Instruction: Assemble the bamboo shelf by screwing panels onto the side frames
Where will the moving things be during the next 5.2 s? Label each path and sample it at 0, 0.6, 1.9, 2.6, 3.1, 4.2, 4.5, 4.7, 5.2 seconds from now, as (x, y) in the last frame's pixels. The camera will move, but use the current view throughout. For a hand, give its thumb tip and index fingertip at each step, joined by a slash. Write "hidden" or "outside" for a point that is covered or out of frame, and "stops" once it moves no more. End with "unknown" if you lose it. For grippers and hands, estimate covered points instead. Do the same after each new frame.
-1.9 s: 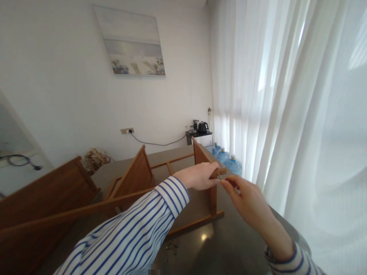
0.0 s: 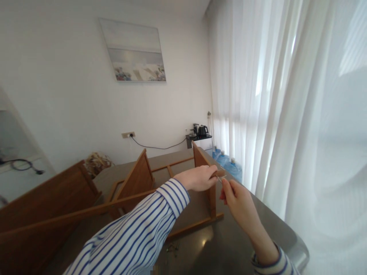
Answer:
right hand: (223, 181)/(223, 195) (227, 190)/(223, 186) (225, 188)/(221, 183) (224, 188)/(221, 182) (221, 187)/(221, 182) (221, 186)/(220, 183) (221, 187)/(219, 181) (221, 190)/(217, 186) (227, 194)/(216, 186)

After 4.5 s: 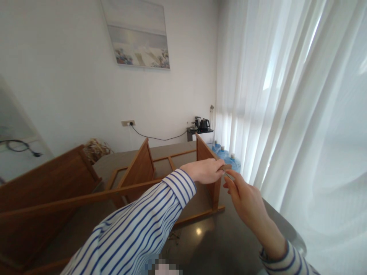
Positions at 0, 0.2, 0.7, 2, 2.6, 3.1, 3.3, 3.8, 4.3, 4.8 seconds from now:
right hand: (228, 181)/(225, 174) (228, 184)/(224, 179) (235, 188)/(223, 180) (234, 190)/(225, 185) (231, 190)/(225, 184) (230, 189)/(224, 182) (230, 188)/(224, 183) (229, 184)/(226, 182) stops

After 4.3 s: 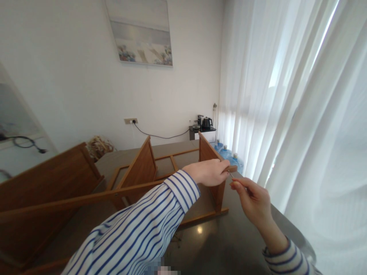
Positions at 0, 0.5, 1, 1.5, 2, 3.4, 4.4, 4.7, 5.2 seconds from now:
small metal hex key: (231, 177) (232, 176) (231, 176) (232, 175) (232, 176) (245, 179) (230, 183) (194, 175) (186, 167)
partly assembled bamboo shelf: (143, 176) (143, 175) (141, 175) (141, 175) (141, 176) (141, 173) (125, 210) (108, 211) (111, 209)
left hand: (230, 174)/(226, 174) (230, 174)/(226, 174) (230, 174)/(226, 174) (230, 174)/(226, 174) (230, 174)/(225, 173) (230, 172)/(226, 171) (162, 179)/(160, 162) (92, 211)/(90, 194) (100, 206)/(83, 211)
right hand: (235, 184)/(231, 184) (235, 184)/(231, 182) (235, 183)/(232, 182) (236, 182)/(232, 182) (236, 183)/(233, 180) (253, 185)/(251, 186) (236, 202)/(235, 194) (203, 184)/(201, 178) (191, 168)/(193, 165)

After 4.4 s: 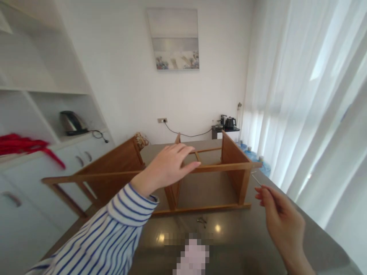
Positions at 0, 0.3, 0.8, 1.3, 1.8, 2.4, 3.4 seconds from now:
small metal hex key: (256, 178) (223, 166) (215, 159) (224, 158) (192, 178) (185, 179) (184, 177)
partly assembled bamboo shelf: (174, 183) (164, 181) (164, 181) (171, 181) (171, 179) (170, 176) (168, 176)
left hand: (199, 165)/(195, 153) (150, 182)/(146, 171) (155, 179)/(144, 181) (172, 181)/(160, 182) (186, 181)/(188, 162) (186, 179)/(188, 164) (185, 178)/(188, 165)
right hand: (262, 195)/(261, 188) (231, 173)/(229, 169) (220, 160)/(221, 159) (229, 161)/(229, 160) (195, 188)/(194, 184) (189, 190)/(185, 186) (190, 191)/(185, 185)

